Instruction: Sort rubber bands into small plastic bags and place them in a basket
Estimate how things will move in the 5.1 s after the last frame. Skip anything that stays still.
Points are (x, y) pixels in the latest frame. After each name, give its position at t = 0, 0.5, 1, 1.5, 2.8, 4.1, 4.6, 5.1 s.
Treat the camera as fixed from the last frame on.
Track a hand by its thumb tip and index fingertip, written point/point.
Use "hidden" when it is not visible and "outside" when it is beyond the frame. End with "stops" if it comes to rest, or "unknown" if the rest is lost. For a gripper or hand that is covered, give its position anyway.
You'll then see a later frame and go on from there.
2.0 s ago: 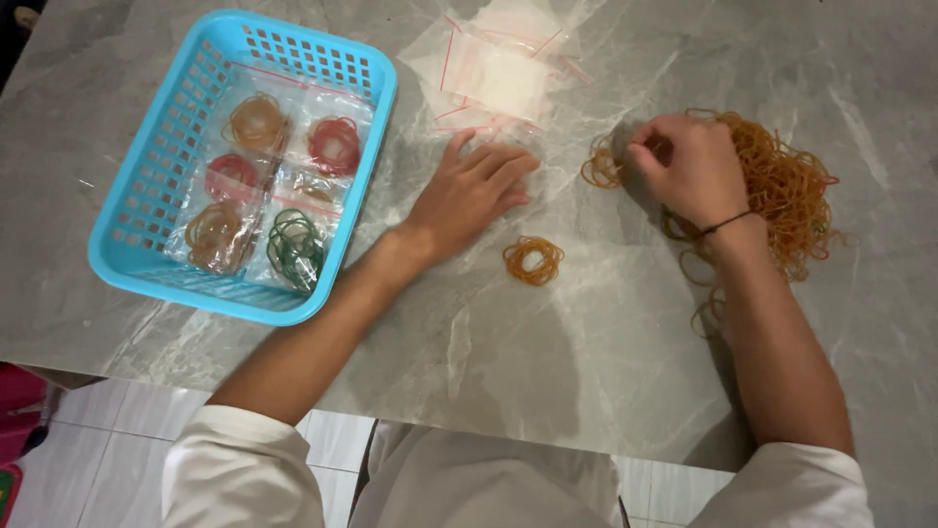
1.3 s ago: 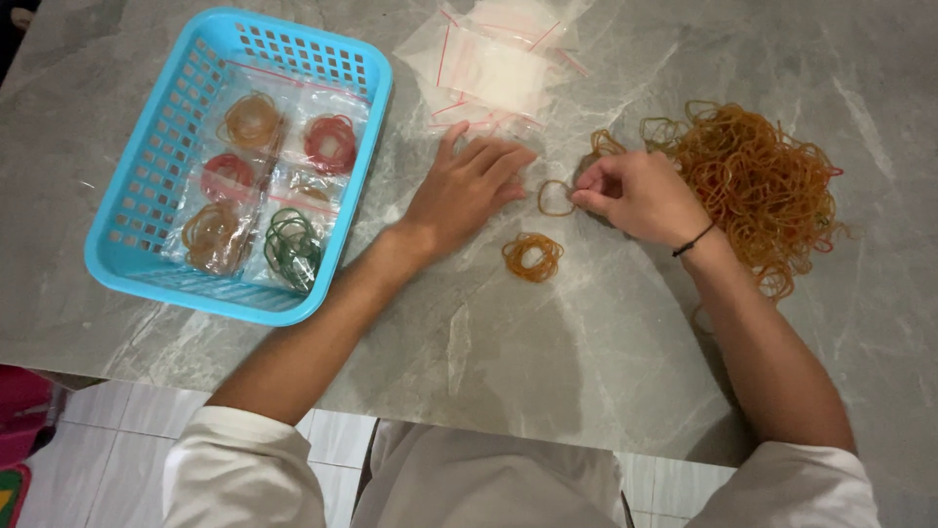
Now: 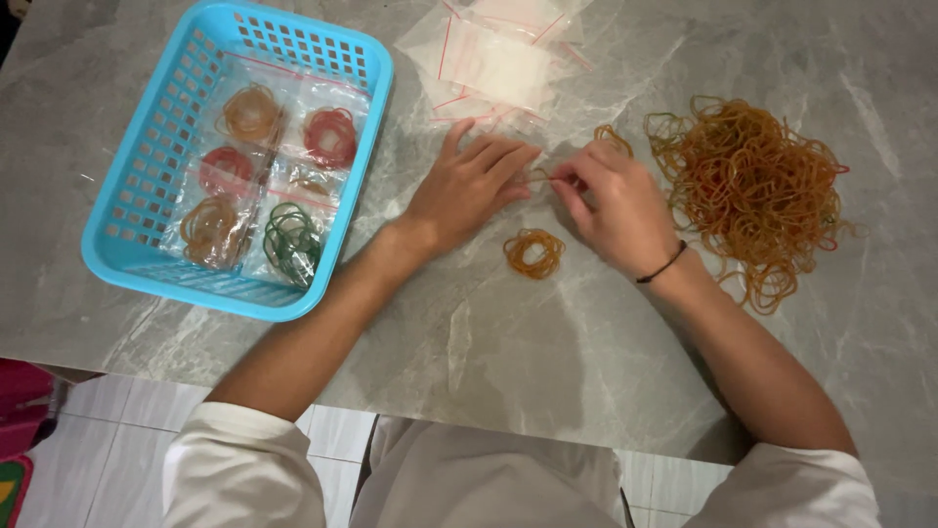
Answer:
tan rubber band: (611, 141) (611, 141) (611, 141) (611, 141) (616, 136) (557, 187) (554, 193) (574, 166)
right hand: (557, 186)/(560, 181) (534, 179)/(537, 178) (552, 192)/(520, 182) (657, 126)/(630, 119) (649, 130)/(649, 134) (588, 202)/(587, 199) (578, 200)/(585, 189) (593, 181)/(600, 175)

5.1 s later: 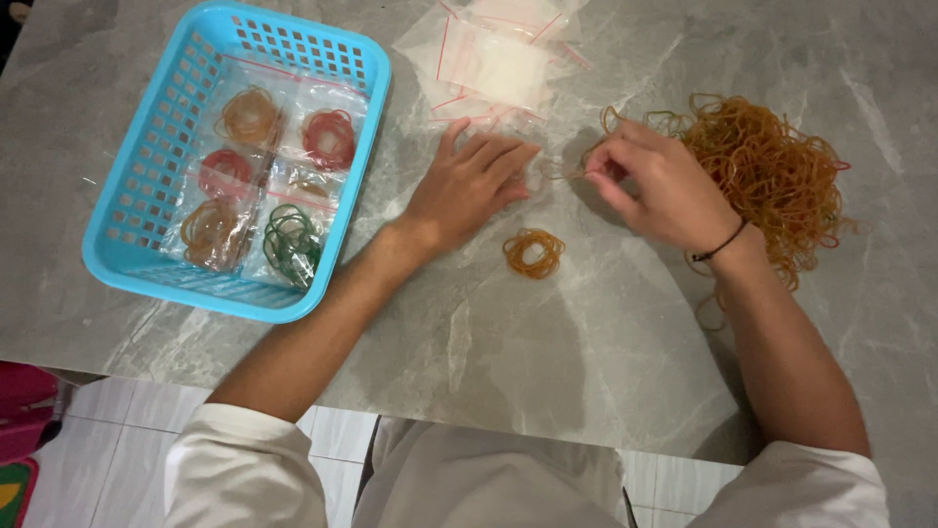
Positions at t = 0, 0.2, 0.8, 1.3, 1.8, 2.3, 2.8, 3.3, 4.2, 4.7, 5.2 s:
tan rubber band: (572, 166) (549, 181) hidden hidden hidden hidden hidden hidden hidden hidden hidden
tan rubber band: (614, 122) (614, 122) (614, 122) (614, 122) (614, 122) (614, 122) (624, 122) (557, 179) hidden hidden hidden
right hand: (591, 181)/(599, 174) (573, 191)/(582, 186) (536, 185)/(537, 180) (544, 192)/(528, 173) (634, 131)/(626, 118) (639, 126)/(643, 125) (638, 135)/(652, 128) (578, 198)/(588, 192) (537, 166)/(531, 167) (534, 198)/(498, 173) (548, 204)/(512, 183)

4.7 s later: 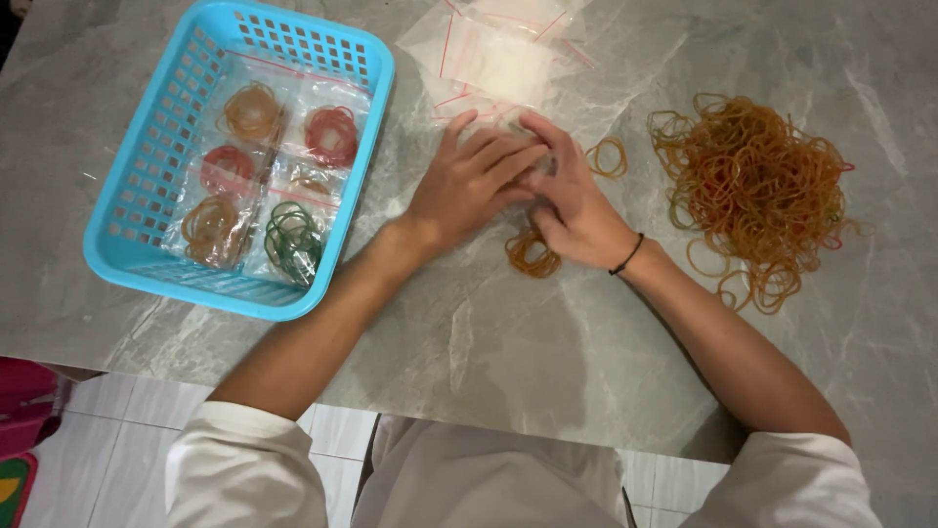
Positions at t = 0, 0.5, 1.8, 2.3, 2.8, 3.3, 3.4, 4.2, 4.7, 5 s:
tan rubber band: (607, 158) (607, 158) (576, 155) (568, 183) (559, 175) (553, 172) (554, 172) hidden hidden hidden
right hand: (537, 199)/(502, 173) (552, 204)/(516, 183) (598, 150)/(602, 141) (582, 185)/(571, 161) (581, 179)/(595, 171) (568, 187)/(577, 180) (570, 186)/(581, 182) (536, 178)/(542, 174) (547, 171)/(537, 170) (534, 199)/(523, 186)

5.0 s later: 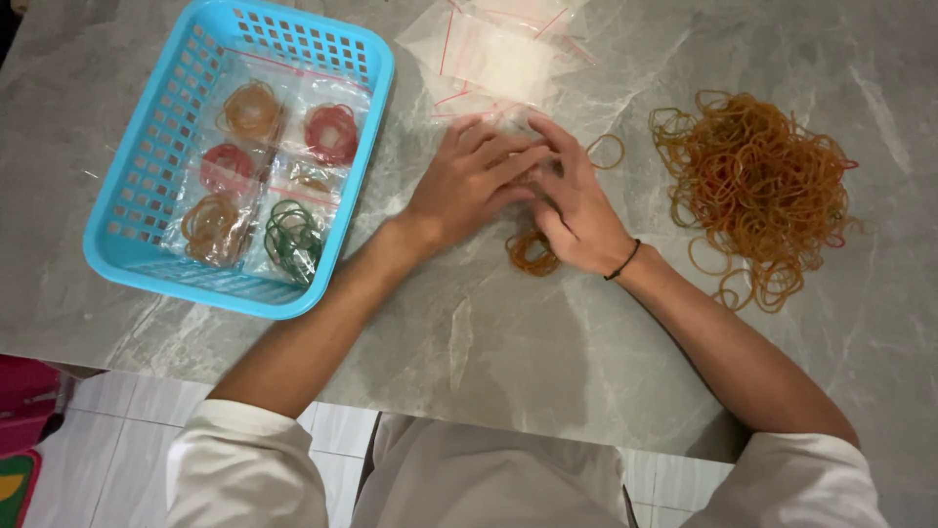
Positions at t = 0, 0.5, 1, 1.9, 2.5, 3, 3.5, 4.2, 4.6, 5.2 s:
tan rubber band: (605, 151) (605, 151) (605, 151) (605, 151) (599, 151) (597, 149) (612, 147) (600, 135) (565, 165) (544, 154)
right hand: (535, 195)/(523, 183) (520, 200)/(531, 161) (515, 216)/(517, 185) (609, 142)/(595, 119) (617, 152)/(626, 144) (616, 151)/(625, 149) (625, 169)/(626, 131) (623, 142)/(634, 140) (583, 167)/(597, 160) (556, 161)/(562, 160)

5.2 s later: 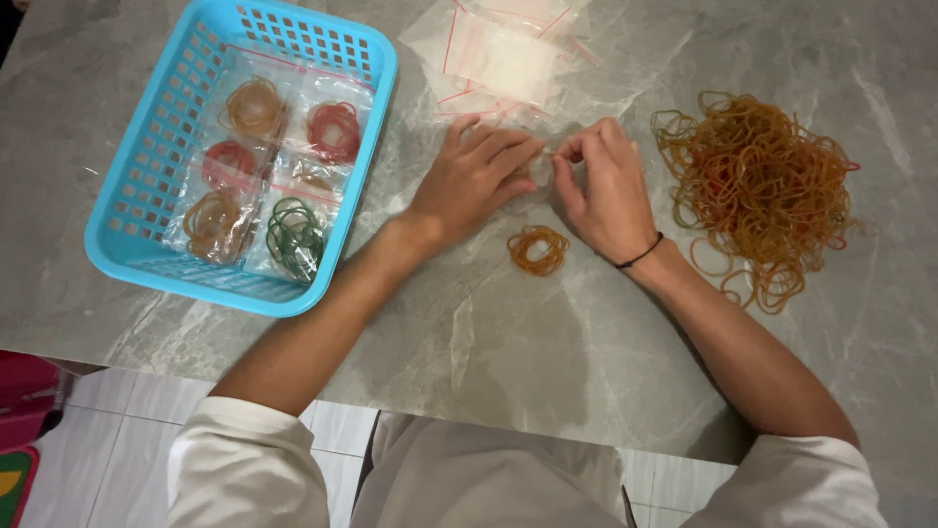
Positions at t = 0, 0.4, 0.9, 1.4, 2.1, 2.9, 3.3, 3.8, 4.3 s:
small clear zip bag for tan rubber bands: (522, 158) (523, 159) (523, 158) (525, 157) (532, 153) (536, 165) (543, 172) (569, 164) (569, 171)
left hand: (539, 189)/(539, 145) (541, 189)/(540, 146) (538, 180)/(536, 143) (541, 189)/(545, 147) (539, 167)/(535, 130) (537, 143)/(549, 140) (545, 145)/(556, 139) (565, 147)/(564, 135) (563, 122)/(566, 125)
right hand: (558, 160)/(565, 159) (541, 167)/(545, 164) (553, 182)/(534, 165) (534, 209)/(521, 184) (564, 156)/(555, 147) (575, 173)/(563, 159) (589, 172)/(566, 165) (579, 165)/(577, 141) (596, 143)/(594, 136)

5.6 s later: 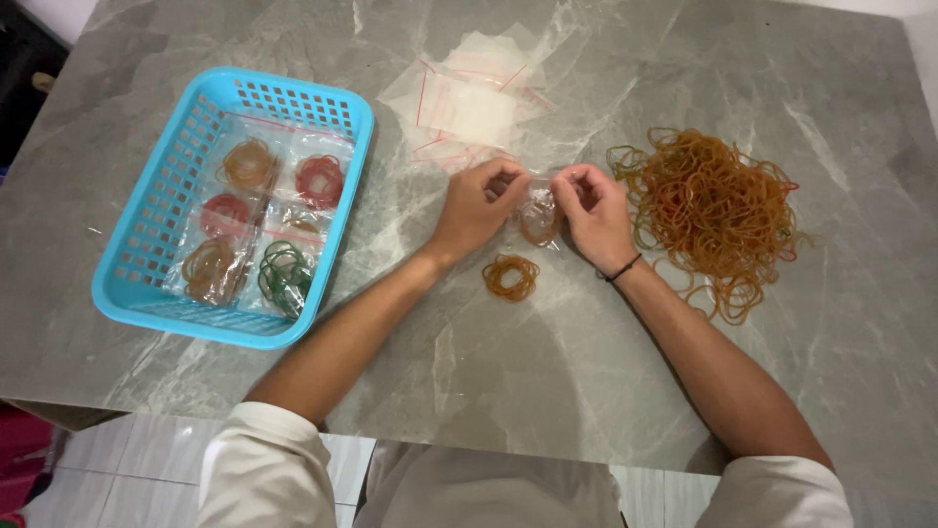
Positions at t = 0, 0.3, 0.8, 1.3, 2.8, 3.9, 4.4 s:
small clear zip bag for tan rubber bands: (539, 211) (532, 217) (539, 198) (536, 182) hidden (209, 271) (209, 271)
empty clear zip bag: hidden hidden hidden hidden hidden (427, 93) (510, 167)
left hand: (530, 179)/(528, 178) (535, 182)/(532, 179) (535, 185)/(534, 171) (524, 173)/(522, 167) (225, 257)/(233, 228) (425, 108)/(411, 95) (526, 172)/(515, 178)
right hand: (555, 180)/(556, 179) (538, 188)/(539, 183) (568, 168)/(562, 163) (563, 169)/(557, 174) (565, 175)/(559, 187) (550, 188)/(543, 194) (545, 192)/(544, 182)

